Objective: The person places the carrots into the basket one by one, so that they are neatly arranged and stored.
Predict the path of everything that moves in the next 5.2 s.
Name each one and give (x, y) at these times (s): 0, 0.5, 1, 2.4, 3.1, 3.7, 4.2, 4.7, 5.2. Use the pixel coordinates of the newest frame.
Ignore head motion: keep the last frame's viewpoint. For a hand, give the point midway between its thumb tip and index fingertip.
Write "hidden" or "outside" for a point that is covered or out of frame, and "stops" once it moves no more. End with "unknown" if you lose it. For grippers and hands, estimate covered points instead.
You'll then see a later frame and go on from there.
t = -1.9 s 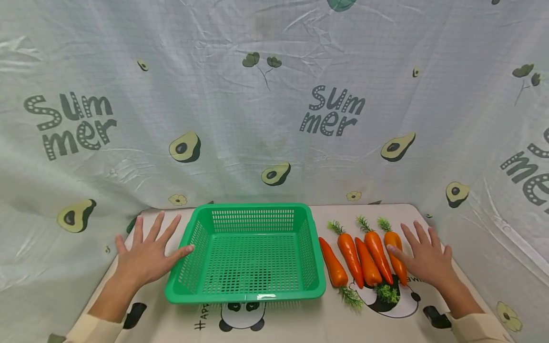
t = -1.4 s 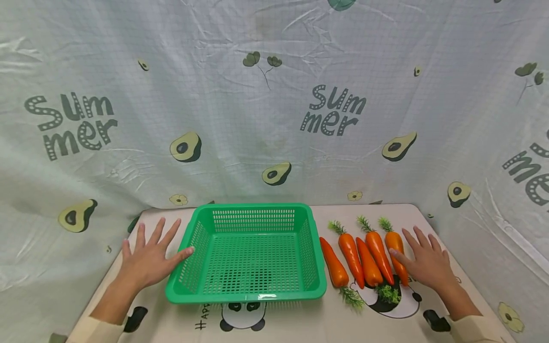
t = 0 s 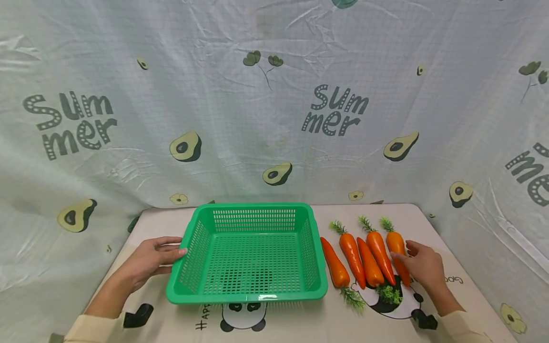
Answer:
light orange toy carrot: (398, 253) (398, 254) (398, 254) (395, 246) (383, 240) (373, 235) (366, 231) (358, 228) (348, 225)
right hand: (398, 249) (397, 252) (398, 253) (394, 245) (382, 238) (370, 235) (363, 232) (354, 229) (344, 227)

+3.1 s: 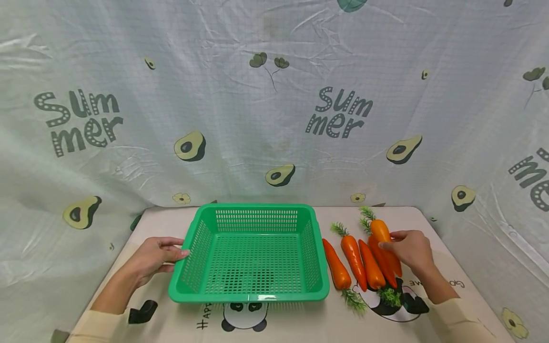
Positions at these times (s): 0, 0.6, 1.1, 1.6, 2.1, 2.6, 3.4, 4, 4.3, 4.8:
light orange toy carrot: (385, 242) (375, 237) (368, 233) (361, 230) (350, 227) (340, 225) (321, 224) (305, 224) (298, 223) (286, 222)
right hand: (384, 241) (372, 237) (365, 234) (356, 231) (346, 229) (336, 228) (316, 224) (301, 226) (294, 225) (281, 224)

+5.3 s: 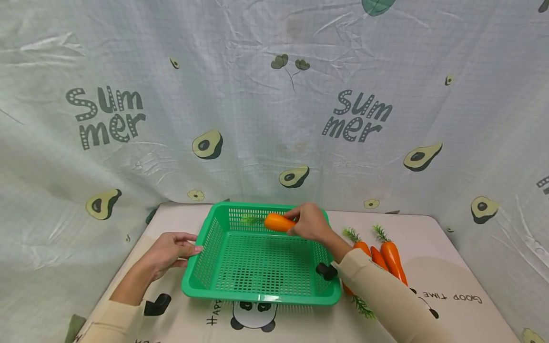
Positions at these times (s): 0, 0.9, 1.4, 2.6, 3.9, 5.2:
light orange toy carrot: (286, 225) (275, 225) (270, 227) (268, 236) stops
right hand: (281, 227) (270, 227) (267, 230) (264, 237) (298, 211) (356, 223)

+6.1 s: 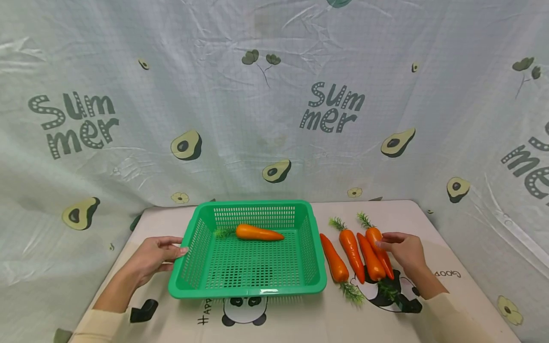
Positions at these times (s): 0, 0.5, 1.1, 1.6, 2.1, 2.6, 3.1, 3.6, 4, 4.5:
orange toy carrot: (379, 249) (379, 248) (378, 247) (377, 235) (369, 222) (356, 215) (340, 210) (327, 208) (317, 208) (305, 210)
right hand: (376, 239) (379, 247) (378, 248) (376, 237) (367, 225) (353, 216) (337, 211) (325, 210) (316, 210) (303, 212)

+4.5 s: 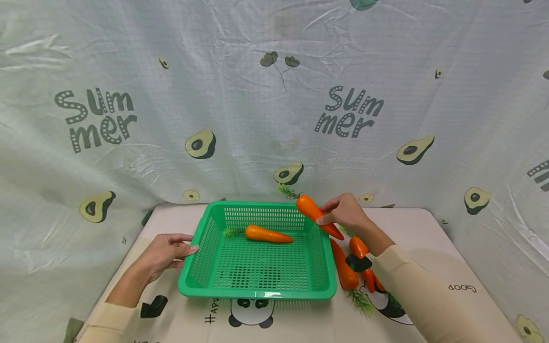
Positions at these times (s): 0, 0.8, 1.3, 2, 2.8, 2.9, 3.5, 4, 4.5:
orange toy carrot: (317, 214) (294, 216) (285, 218) (275, 224) (268, 231) (267, 231) (267, 232) (266, 236) (264, 239)
right hand: (315, 216) (293, 218) (283, 219) (273, 226) (265, 231) (265, 232) (265, 233) (264, 237) (261, 240)

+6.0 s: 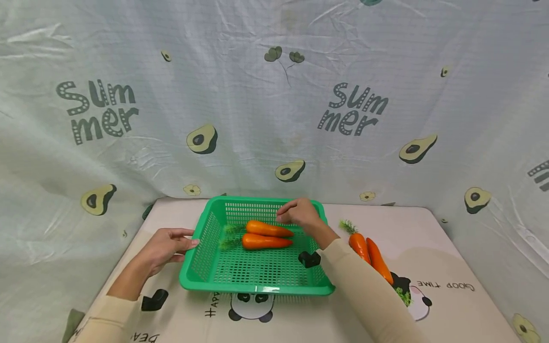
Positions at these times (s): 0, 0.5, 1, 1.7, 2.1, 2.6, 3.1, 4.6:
orange toy carrot: (379, 263) (379, 263) (379, 263) (379, 263) (379, 263) (379, 263) (383, 267) (378, 245)
right hand: (273, 217) (289, 212) (307, 213) (330, 222) (347, 231) (367, 246) (374, 252) (367, 234)

